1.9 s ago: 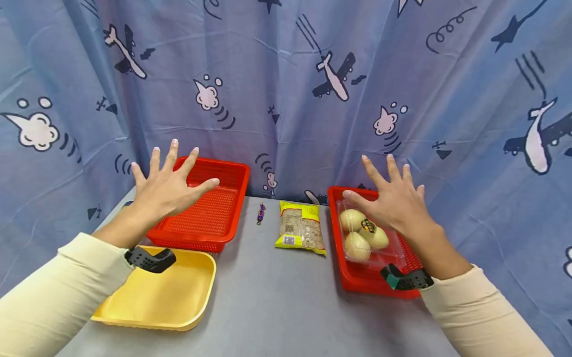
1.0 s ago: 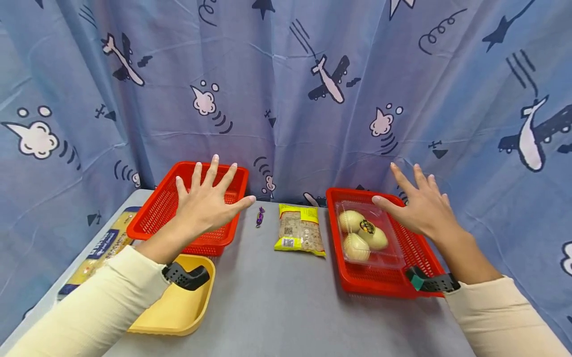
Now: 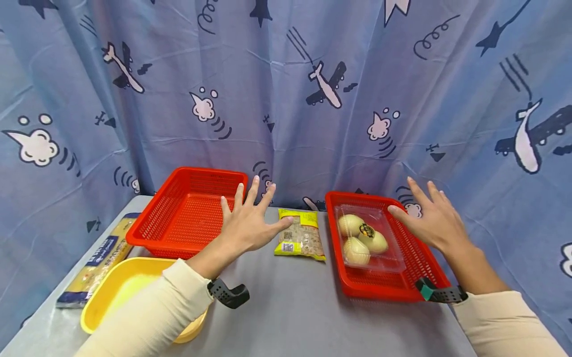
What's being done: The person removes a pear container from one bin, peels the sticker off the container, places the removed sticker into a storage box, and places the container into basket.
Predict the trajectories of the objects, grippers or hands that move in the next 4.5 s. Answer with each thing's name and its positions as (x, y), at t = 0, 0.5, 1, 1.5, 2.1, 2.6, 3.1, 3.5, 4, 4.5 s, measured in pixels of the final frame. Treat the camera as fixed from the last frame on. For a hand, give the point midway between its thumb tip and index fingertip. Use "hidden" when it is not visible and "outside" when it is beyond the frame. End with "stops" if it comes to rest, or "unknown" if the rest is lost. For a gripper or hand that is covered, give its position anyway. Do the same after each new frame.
left hand: (293, 200) (309, 209) (322, 224) (336, 236) (351, 249) (358, 255) unknown
right hand: (411, 193) (418, 195) (419, 200) (418, 205) (416, 213) (412, 216) (409, 219) (411, 220) (407, 224) (399, 236)

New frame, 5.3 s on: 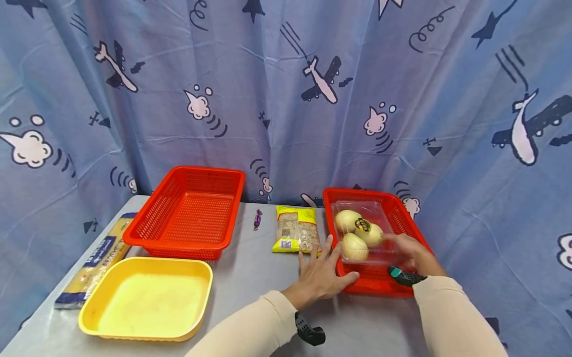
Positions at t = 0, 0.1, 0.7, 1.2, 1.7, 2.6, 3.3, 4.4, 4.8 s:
clear plastic container of pears: (366, 233) (365, 232) (368, 226) (371, 218) (375, 212) (373, 209) (355, 207) (306, 233) (295, 245)
round black and gold sticker: (363, 225) (363, 224) (367, 218) (371, 208) (374, 202) (373, 195) (354, 193) (306, 220) (295, 233)
right hand: (389, 238) (387, 235) (395, 229) (400, 219) (404, 215) (404, 209) (387, 205) (345, 238) (333, 254)

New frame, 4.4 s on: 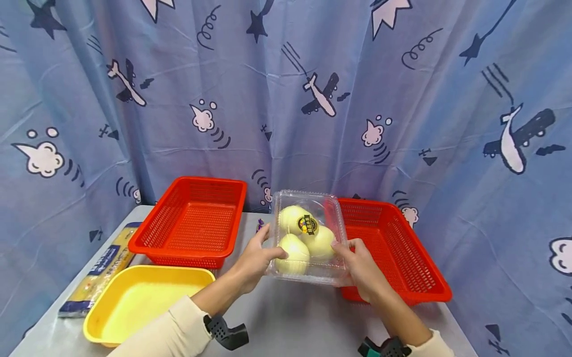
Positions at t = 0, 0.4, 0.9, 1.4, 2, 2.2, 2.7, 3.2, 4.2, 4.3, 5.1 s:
clear plastic container of pears: (307, 238) (297, 250) (288, 267) (282, 277) (280, 282) (279, 284) stops
round black and gold sticker: (307, 225) (297, 239) (288, 256) (283, 266) (280, 271) (279, 273) stops
left hand: (290, 238) (278, 253) (269, 269) (264, 280) (263, 286) (262, 287) stops
right hand: (345, 243) (333, 259) (323, 274) (317, 284) (314, 291) (313, 293) (314, 291) (323, 276) (306, 257) (303, 257) (291, 259)

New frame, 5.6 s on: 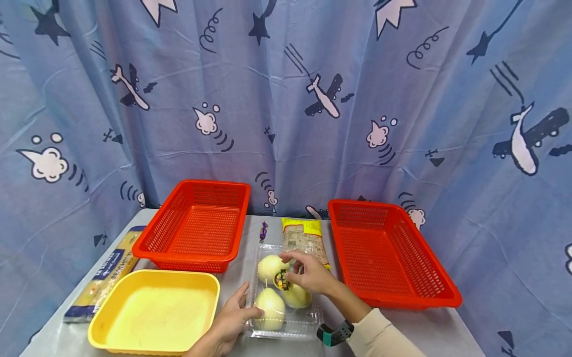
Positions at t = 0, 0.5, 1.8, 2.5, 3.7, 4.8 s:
left hand: (265, 295) (265, 295) (265, 295) (264, 295) (259, 291) (203, 273)
right hand: (292, 266) (290, 270) (292, 272) (301, 267) (305, 273) (303, 274)

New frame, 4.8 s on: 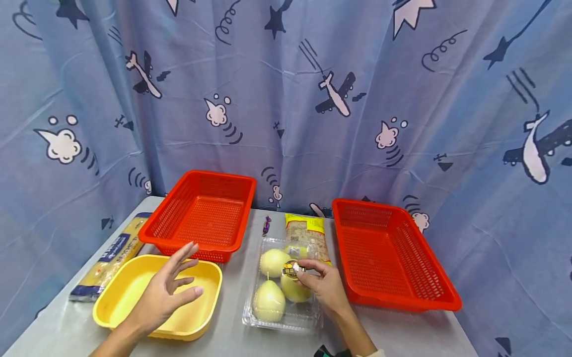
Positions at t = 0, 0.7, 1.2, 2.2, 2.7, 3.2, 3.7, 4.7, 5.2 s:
round black and gold sticker: (292, 269) (293, 269) (293, 269) (294, 269) (295, 269) (298, 265) (295, 254) (244, 241) (217, 242)
left hand: (209, 262) (162, 261) (146, 265) (129, 285) (136, 291) stops
right hand: (307, 269) (307, 269) (307, 269) (308, 268) (311, 269) (315, 265) (312, 255) (262, 245) (237, 245)

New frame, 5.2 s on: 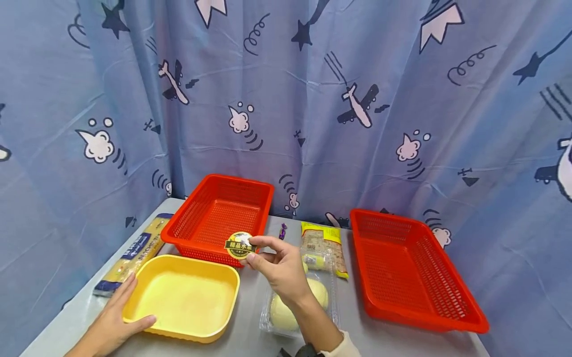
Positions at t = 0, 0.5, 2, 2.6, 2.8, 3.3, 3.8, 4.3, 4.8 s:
round black and gold sticker: (240, 245) (213, 253) (180, 281) (177, 287) (177, 291) (178, 294) stops
right hand: (259, 250) (231, 258) (191, 282) (189, 288) (191, 292) (197, 292) (200, 286) (199, 274) (205, 260)

